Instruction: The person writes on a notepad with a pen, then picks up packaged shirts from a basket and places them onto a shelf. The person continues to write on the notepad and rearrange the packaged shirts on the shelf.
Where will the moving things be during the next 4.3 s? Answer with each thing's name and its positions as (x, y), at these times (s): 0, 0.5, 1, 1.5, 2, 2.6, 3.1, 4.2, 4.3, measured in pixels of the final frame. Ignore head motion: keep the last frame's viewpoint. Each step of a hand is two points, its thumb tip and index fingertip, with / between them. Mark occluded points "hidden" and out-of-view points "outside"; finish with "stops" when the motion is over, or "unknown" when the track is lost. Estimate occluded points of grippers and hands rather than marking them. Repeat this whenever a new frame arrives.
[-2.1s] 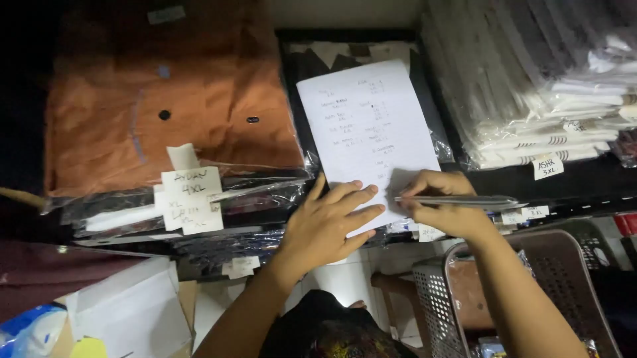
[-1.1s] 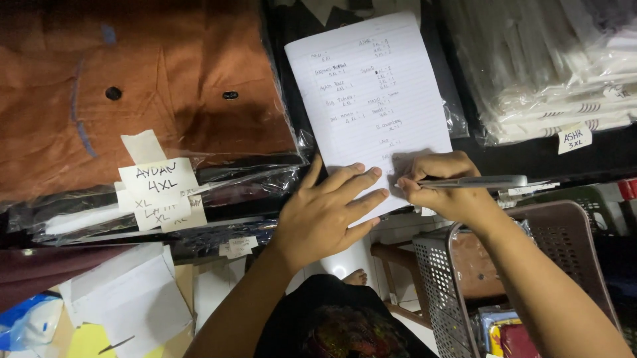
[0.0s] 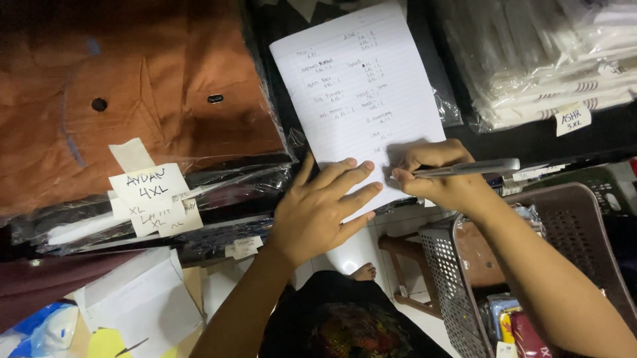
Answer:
silver pen: (456, 170) (468, 165) (459, 169) (459, 170) (464, 167) (466, 165) (465, 167) (518, 143) (527, 135)
right hand: (391, 175)/(416, 184) (398, 173)/(421, 178) (393, 173)/(418, 180) (392, 178)/(416, 186) (397, 170)/(423, 182) (401, 172)/(424, 180) (399, 172)/(422, 182) (464, 134)/(472, 144) (479, 121)/(492, 138)

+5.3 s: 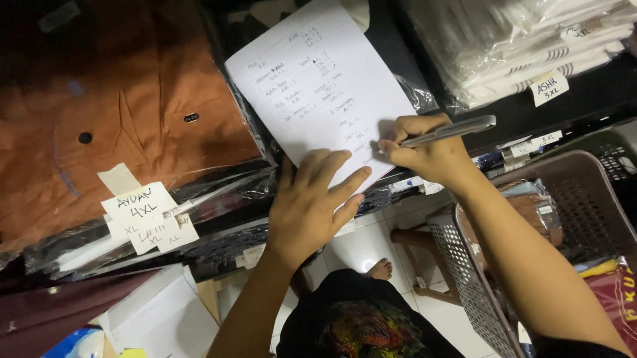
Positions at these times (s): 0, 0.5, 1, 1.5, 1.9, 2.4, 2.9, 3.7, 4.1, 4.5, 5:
silver pen: (438, 134) (437, 135) (463, 119) (458, 135) (444, 146) (437, 147) (439, 144) (442, 146) (443, 149) (474, 125) (458, 139)
left hand: (360, 194)/(370, 169) (361, 196)/(368, 168) (359, 198)/(360, 172) (358, 202)/(363, 169) (357, 200)/(366, 173) (356, 200)/(364, 174) (357, 200)/(364, 173) (357, 198)/(366, 173) (357, 199)/(366, 174) (358, 202)/(370, 174) (318, 179)/(339, 161)
right hand: (380, 145)/(400, 152) (374, 148)/(398, 154) (402, 128)/(421, 143) (399, 140)/(415, 152) (387, 154)/(405, 164) (381, 157)/(403, 168) (386, 156)/(409, 166) (384, 155)/(401, 167) (386, 153)/(407, 165) (412, 136)/(422, 147) (409, 111)/(419, 113)

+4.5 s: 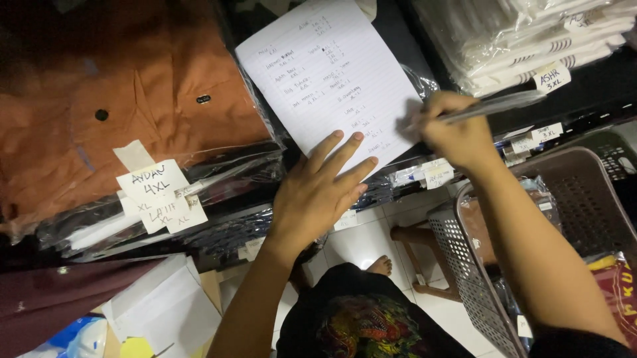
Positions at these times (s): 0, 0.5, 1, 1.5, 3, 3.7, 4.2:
silver pen: (478, 110) (462, 125) (430, 137) (492, 125) (428, 124) (440, 123) (431, 126)
white lined notepad: (331, 87) (336, 76) (342, 66) (338, 73) (321, 75) stops
left hand: (363, 186)/(376, 158) (324, 164)/(345, 145) (339, 159)/(349, 133) (363, 180)/(368, 146) (367, 186)/(360, 142) stops
right hand: (417, 122)/(426, 132) (414, 97)/(425, 99) (390, 123)/(415, 108) (455, 91)/(426, 106) (373, 128)/(394, 138) (374, 125)/(397, 138) (368, 127)/(396, 143)

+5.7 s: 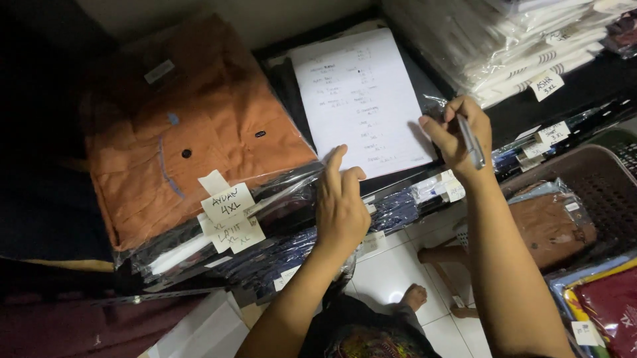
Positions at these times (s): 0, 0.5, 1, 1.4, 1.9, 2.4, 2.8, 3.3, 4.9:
silver pen: (470, 139) (470, 137) (447, 146) (456, 241) (524, 268) (531, 261) (541, 253) (544, 260) hidden
white lined notepad: (362, 105) (362, 107) (354, 106) (353, 104) (361, 119) (372, 136) (369, 129) (367, 124) (363, 143)
brown shirt in plastic packaging: (547, 229) (547, 229) (547, 229) (547, 229) (547, 229) (563, 223) (558, 220) (565, 222) outside
left hand: (349, 185)/(362, 179) (360, 188)/(362, 170) (373, 181)/(371, 176) (404, 176)/(394, 150) (424, 181)/(389, 153) (440, 181)/(408, 157) (436, 180)/(403, 154) (433, 179)/(396, 155) (414, 185)/(388, 175)
right hand: (419, 122)/(445, 121) (429, 105)/(440, 118) (409, 130)/(428, 119) (434, 215)/(443, 221) (536, 269)/(539, 254) (522, 262)/(543, 254) (537, 250)/(581, 247) (553, 261)/(572, 252) outside

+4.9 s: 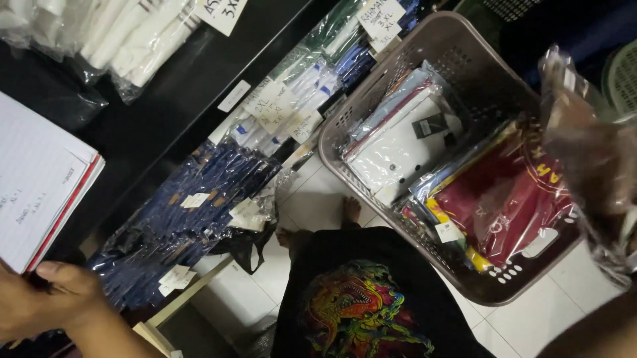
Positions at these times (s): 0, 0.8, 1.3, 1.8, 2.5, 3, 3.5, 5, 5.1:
silver pen: hidden (527, 210) (539, 203) (541, 174) (295, 329) (250, 317) (219, 322) (241, 299) (255, 292)
white lined notepad: (25, 179) (0, 164) outside outside outside stops
brown shirt in plastic packaging: (592, 169) (519, 174) (491, 176) (481, 178) (227, 282) (172, 294) (165, 305) (152, 325) (148, 326)
left hand: (36, 264)/(8, 255) (19, 265)/outside outside (0, 294)/outside (211, 282)/(200, 266) (145, 336)/(149, 307) (146, 335)/(160, 317) outside outside
right hand: (615, 186)/(613, 174) (524, 212)/(555, 215) (527, 199)/(535, 203) (529, 168)/(535, 163) (278, 323)/(280, 319) (231, 307)/(235, 297) (203, 315)/(201, 299) (195, 304)/(206, 304) (210, 295)/(222, 295)

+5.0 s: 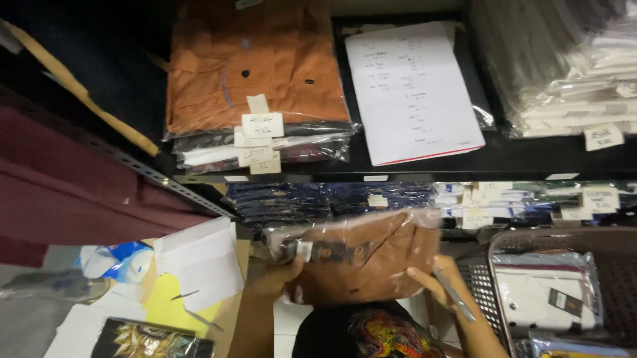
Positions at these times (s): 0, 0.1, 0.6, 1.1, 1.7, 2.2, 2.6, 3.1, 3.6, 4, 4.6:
silver pen: (454, 295) (461, 299) (466, 294) (367, 54) (366, 110) (350, 111) (357, 112) (476, 99) (503, 124) (523, 131) (531, 130)
brown shirt in plastic packaging: (358, 259) (368, 257) (363, 251) (252, 55) (255, 32) (244, 35) (246, 41) stops
left hand: (304, 258)/(299, 252) (311, 252)/(308, 276) (296, 250)/(299, 280) (156, 41)/(116, 34) (178, 89)/(180, 71) (168, 106)/(170, 89) (171, 119)/(177, 103) (148, 138)/(141, 96) (399, 185)/(401, 148) (405, 174)/(406, 141) (410, 168)/(409, 144)
right hand: (409, 271)/(409, 277) (416, 275)/(422, 282) (418, 264)/(421, 262) (346, 57)/(366, 52) (345, 87)/(351, 75) (330, 83)/(336, 78) (334, 89)/(344, 85) (510, 80)/(476, 90) (462, 118)/(455, 121) (486, 112)/(478, 117) (496, 107)/(488, 110)

